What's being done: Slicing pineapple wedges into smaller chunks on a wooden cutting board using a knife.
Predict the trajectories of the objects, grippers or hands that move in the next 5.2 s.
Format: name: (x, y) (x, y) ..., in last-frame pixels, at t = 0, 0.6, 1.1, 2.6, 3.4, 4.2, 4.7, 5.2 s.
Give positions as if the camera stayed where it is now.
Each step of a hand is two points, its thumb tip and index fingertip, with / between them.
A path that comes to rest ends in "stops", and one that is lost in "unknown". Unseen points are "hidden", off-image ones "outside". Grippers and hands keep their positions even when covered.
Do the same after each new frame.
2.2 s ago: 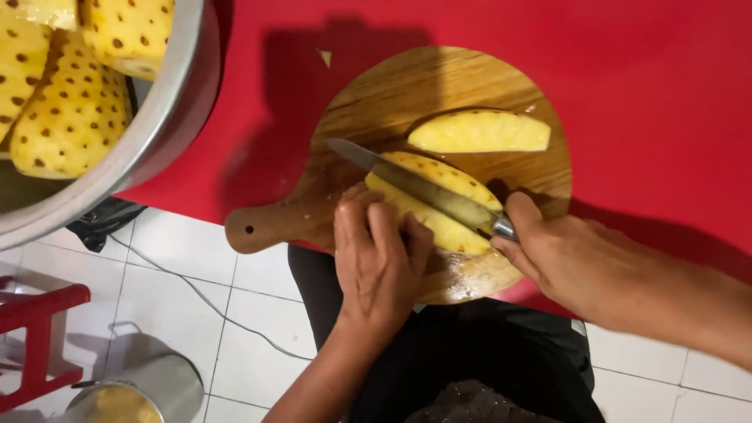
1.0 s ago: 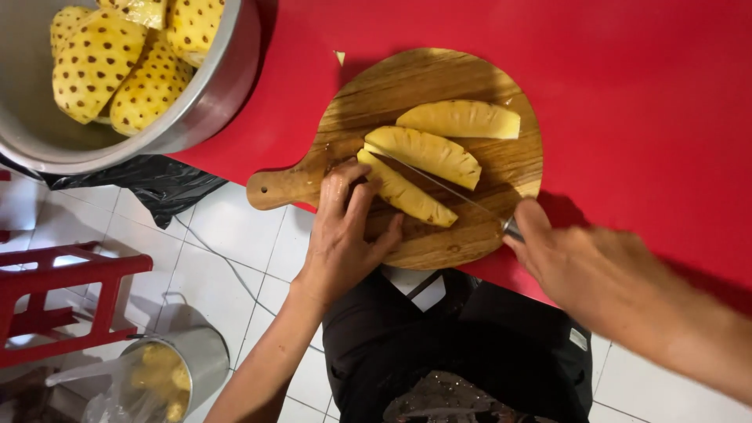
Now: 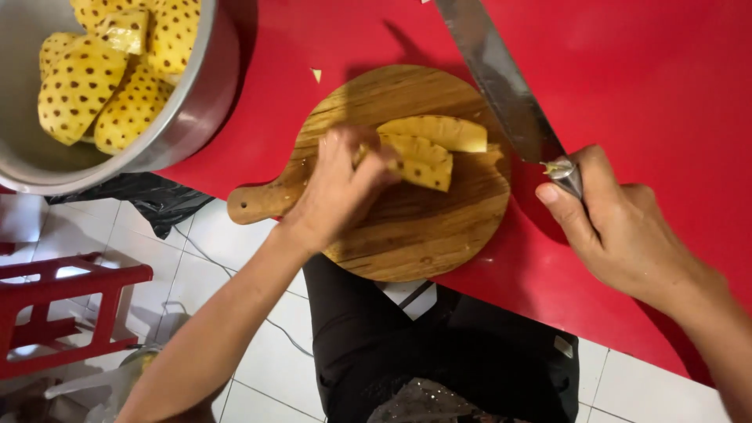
steel kitchen knife: (517, 100) (519, 94) (566, 80) (512, 119) (479, 123) (464, 139) (475, 212) (483, 219)
long pineapple wedge: (437, 132) (437, 132) (441, 136) (136, 72) stops
wide pineapple wedge: (417, 149) (425, 172) (415, 176) (414, 173) (342, 108) (321, 129) stops
narrow pineapple wedge: (411, 172) (420, 195) (407, 201) (414, 184) hidden (411, 196) (428, 189) (426, 187)
left hand: (394, 174)/(391, 156) (417, 183)/(406, 150) (412, 148)/(417, 117) (434, 191)/(413, 153) (344, 124)/(329, 100) (411, 201)/(395, 192) (424, 190)/(411, 189) (423, 185)/(410, 201)
right hand: (547, 193)/(573, 188) (549, 198)/(569, 185) (571, 183)/(592, 175) (544, 192)/(569, 182) (537, 198)/(559, 187) (524, 211)/(550, 198) (530, 270)/(549, 239) (538, 290)/(574, 283)

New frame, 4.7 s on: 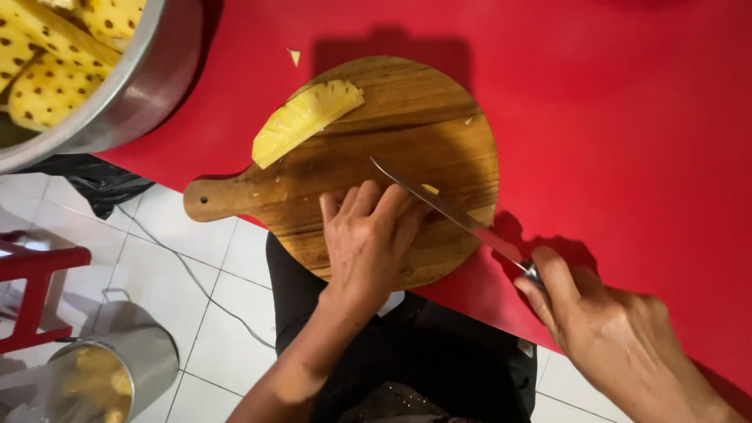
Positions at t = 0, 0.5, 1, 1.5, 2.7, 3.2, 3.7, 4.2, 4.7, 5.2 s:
steel kitchen knife: (468, 223) (472, 229) (479, 212) (454, 210) (453, 188) (482, 204) (460, 168) (471, 201) (463, 176) (483, 211)
narrow pineapple wedge: (421, 196) (419, 195) (421, 205) (414, 211) (413, 201) (391, 196) (405, 202) stops
left hand: (420, 200)/(405, 198) (421, 196)/(405, 211) (410, 190)/(390, 219) (419, 215)/(393, 215) (365, 204)/(389, 200) (357, 195)/(382, 199) (374, 188)/(376, 205) (359, 199)/(380, 202) (382, 199)/(373, 207) (359, 219)/(369, 205)
right hand: (520, 287)/(542, 257) (524, 304)/(559, 300) (535, 296)/(560, 275) (508, 284)/(537, 274) (507, 267)/(533, 251) (536, 298)/(572, 280) (508, 254)/(540, 240) (522, 294)/(560, 279) (508, 265)/(541, 255) (542, 302)/(580, 282)

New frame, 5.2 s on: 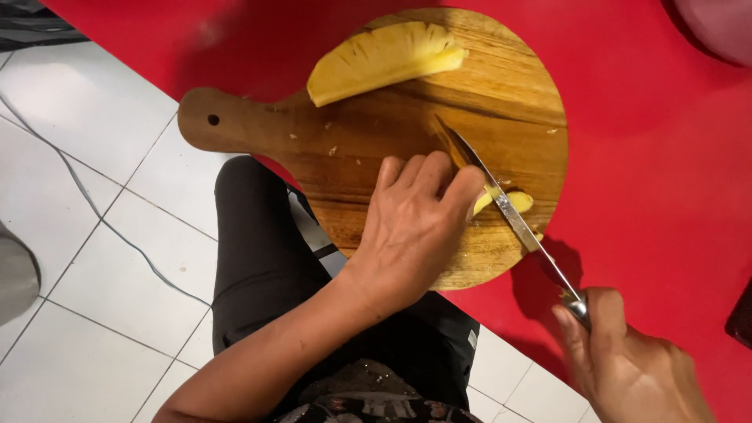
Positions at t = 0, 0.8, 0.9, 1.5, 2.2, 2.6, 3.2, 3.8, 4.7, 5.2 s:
steel kitchen knife: (517, 221) (495, 188) (499, 194) (487, 200) (484, 206) (485, 197) (472, 199) (478, 212) (471, 207) (469, 192)
narrow pineapple wedge: (481, 203) (477, 201) (478, 201) (476, 210) (474, 212) (469, 215) (465, 212) (465, 221) (460, 225) (458, 219)
left hand: (428, 205)/(460, 196) (475, 192)/(453, 197) (478, 190)/(451, 195) (457, 193)/(455, 203) (437, 196)/(454, 206) (462, 196)/(438, 207) (456, 202)/(443, 209) (447, 192)/(435, 222) (457, 201)/(432, 221) (456, 203)/(437, 216)
right hand: (557, 323)/(596, 312) (530, 282)/(564, 277) (533, 287)/(567, 282) (525, 288)/(553, 276) (519, 298)/(555, 292) (527, 279)/(562, 279) (515, 290)/(547, 281) (517, 304)/(550, 300) (511, 299)/(545, 290) (512, 288)/(540, 273)

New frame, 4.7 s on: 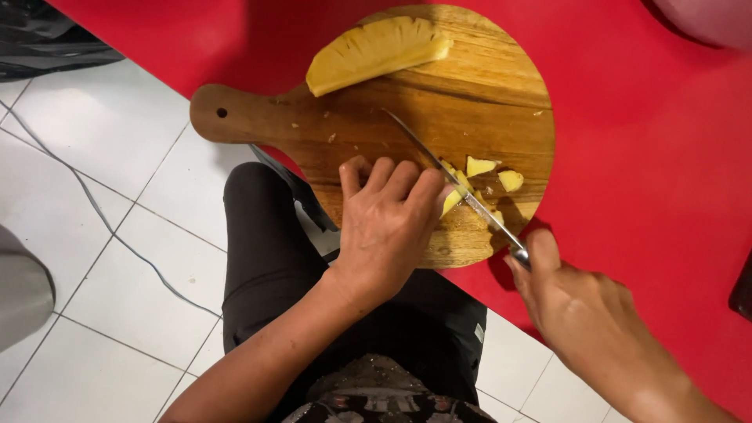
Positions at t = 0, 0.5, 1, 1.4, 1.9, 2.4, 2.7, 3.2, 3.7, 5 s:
steel kitchen knife: (464, 194) (460, 176) (458, 178) (471, 192) (450, 179) (473, 178) (477, 197) (481, 168) (456, 177) (461, 189)
narrow pineapple wedge: (450, 200) (448, 196) (449, 195) (444, 194) (436, 193) (460, 188) (459, 192) (453, 192) (454, 197) (443, 198)
left hand: (445, 177)/(424, 199) (445, 182)/(429, 194) (446, 179)/(425, 191) (438, 173)/(416, 199) (431, 189)/(410, 203) (460, 177)/(427, 190) (454, 174)/(430, 189) (437, 171)/(425, 193) (417, 180)/(430, 196) (437, 178)/(411, 207)
right hand: (507, 279)/(539, 269) (506, 266)/(532, 251) (505, 259)/(537, 251) (520, 279)/(553, 269) (495, 263)/(528, 257) (516, 262)/(545, 248) (520, 284)/(553, 276) (520, 258)/(550, 247) (505, 264)/(529, 251) (509, 267)/(542, 255)

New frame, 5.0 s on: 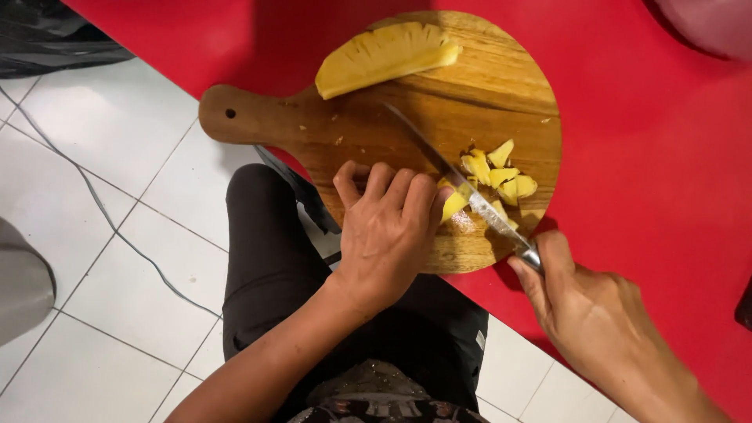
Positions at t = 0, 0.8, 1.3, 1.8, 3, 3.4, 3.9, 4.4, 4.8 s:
steel kitchen knife: (468, 193) (462, 195) (456, 181) (453, 201) (437, 183) (444, 206) (437, 180) (444, 195) (422, 196)
narrow pineapple wedge: (452, 202) (448, 201) (446, 205) (434, 200) (427, 214) (422, 212) (420, 206) (422, 203) (421, 209)
left hand: (446, 182)/(419, 211) (442, 188)/(413, 220) (440, 190)/(415, 221) (432, 197)/(409, 226) (417, 219)/(393, 239) (421, 217)/(397, 238) (411, 209)/(402, 223) (409, 207)/(398, 225) (410, 207)/(405, 225)
right hand: (516, 272)/(549, 260) (512, 272)/(541, 258) (498, 260)/(522, 250) (499, 282)/(531, 271) (486, 263)/(517, 252) (486, 289)/(523, 280) (484, 264)/(513, 256) (502, 273)/(532, 258) (477, 271)/(511, 261)

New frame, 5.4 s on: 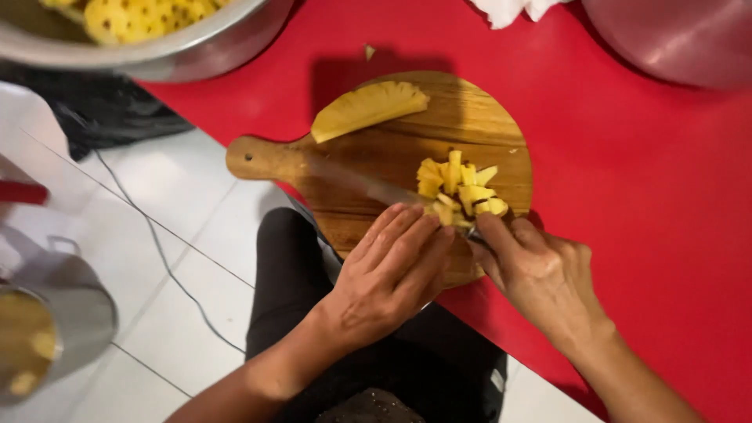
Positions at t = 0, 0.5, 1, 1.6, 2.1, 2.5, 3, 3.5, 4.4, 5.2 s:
steel kitchen knife: (399, 197) (411, 201) (437, 209) (444, 214) (446, 219) (455, 211) (463, 174) (444, 199) (426, 177) (439, 166)
wide pineapple wedge: (368, 109) (368, 109) (368, 109) (368, 109) (380, 104) (378, 99) (405, 227) (409, 213) stops
left hand: (441, 257)/(447, 234) (460, 244)/(455, 225) (470, 240)/(465, 212) (477, 224)/(470, 174) (377, 120)/(361, 80) (371, 125)/(352, 104) (405, 224)/(390, 210) (430, 216)/(403, 193) (425, 219)/(405, 192) (423, 218)/(396, 202)
right hand: (473, 237)/(492, 230) (512, 224)/(496, 216) (533, 221)/(503, 215) (505, 243)/(504, 227) (503, 267)/(521, 253) (514, 258)/(530, 249) (507, 240)/(529, 242) (496, 264)/(522, 262) (472, 239)/(502, 229) (485, 241)/(521, 242)

